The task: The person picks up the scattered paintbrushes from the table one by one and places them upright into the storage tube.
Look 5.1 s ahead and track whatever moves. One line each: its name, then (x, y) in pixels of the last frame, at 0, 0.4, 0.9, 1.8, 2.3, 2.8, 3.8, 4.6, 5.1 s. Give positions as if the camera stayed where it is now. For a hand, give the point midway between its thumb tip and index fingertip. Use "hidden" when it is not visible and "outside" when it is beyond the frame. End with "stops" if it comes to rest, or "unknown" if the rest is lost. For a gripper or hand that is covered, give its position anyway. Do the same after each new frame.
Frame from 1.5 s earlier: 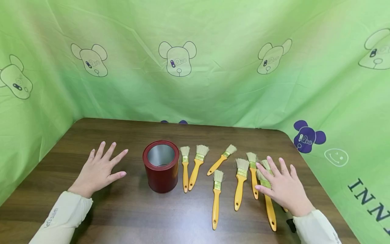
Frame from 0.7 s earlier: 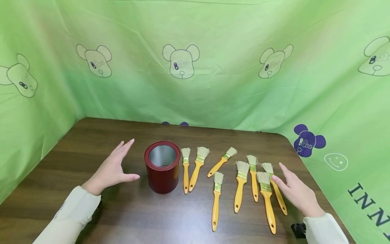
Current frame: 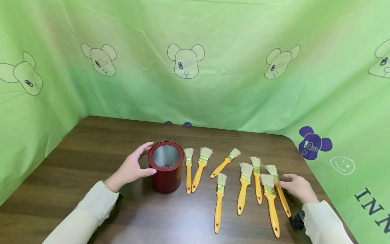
yellow-handled paintbrush: (280, 190) (280, 190) (284, 192) (284, 192) (284, 193) (282, 178) (251, 139) (189, 119) (178, 124)

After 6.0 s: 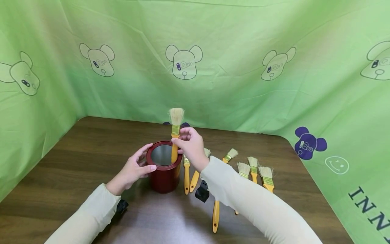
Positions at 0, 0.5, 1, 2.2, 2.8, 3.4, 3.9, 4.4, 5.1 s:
yellow-handled paintbrush: (175, 140) (163, 163) stops
wide yellow-handled paintbrush: (269, 186) (269, 186) (269, 186) (271, 196) (271, 195) (267, 170) (234, 144) (205, 124) (178, 117)
right hand: (185, 135) (192, 139) (235, 153) (277, 183) (278, 185) (273, 158) (240, 135) (217, 119) (190, 108)

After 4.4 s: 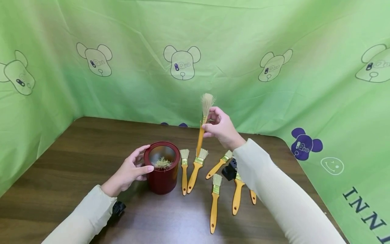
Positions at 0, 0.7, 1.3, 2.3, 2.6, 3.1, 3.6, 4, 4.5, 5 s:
wide yellow-handled paintbrush: (203, 126) (176, 119) (172, 134) (175, 142) (163, 150) stops
yellow-handled paintbrush: (253, 195) (253, 195) (253, 195) (253, 195) (253, 195) (253, 195) (253, 195) (260, 185) (262, 178) (261, 178)
right hand: (215, 120) (188, 109) (183, 125) (182, 135) (186, 137) (233, 148) (266, 175) (266, 180) (265, 180) (263, 175)

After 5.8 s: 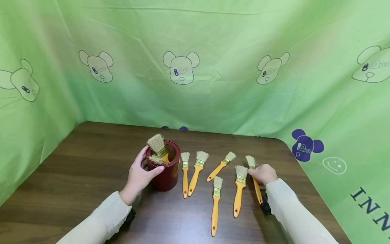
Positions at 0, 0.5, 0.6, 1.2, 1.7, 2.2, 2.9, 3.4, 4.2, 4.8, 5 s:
yellow-handled paintbrush: (256, 180) (248, 156) (245, 149) (217, 131) (188, 121) (173, 122) (172, 129) (167, 135) (170, 151) stops
right hand: (264, 175) (257, 149) (253, 143) (227, 127) (198, 118) (183, 118) (181, 122) (177, 129) (190, 131) (229, 138) (243, 145)

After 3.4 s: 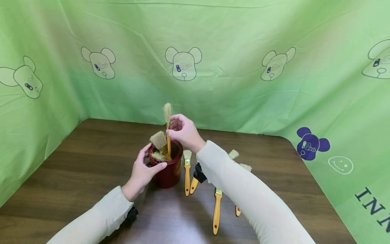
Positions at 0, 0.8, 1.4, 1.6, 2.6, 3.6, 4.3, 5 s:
yellow-handled paintbrush: (168, 133) (171, 149) stops
wide yellow-handled paintbrush: (245, 168) (245, 168) (245, 168) (245, 168) (243, 190) (254, 187) (250, 173) (246, 159)
right hand: (178, 126) (192, 129) (231, 136) (246, 143) (257, 177) (257, 185) (254, 172) (251, 156)

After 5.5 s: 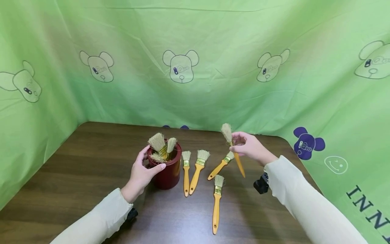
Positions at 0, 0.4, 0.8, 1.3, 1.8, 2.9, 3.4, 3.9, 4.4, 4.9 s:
wide yellow-handled paintbrush: (235, 150) (222, 139) (211, 130) (194, 120) (185, 122) (180, 138) (168, 152) stops
right hand: (240, 143) (232, 136) (225, 125) (207, 114) (197, 114) (190, 133) (201, 135) (242, 144) (235, 170) (230, 193)

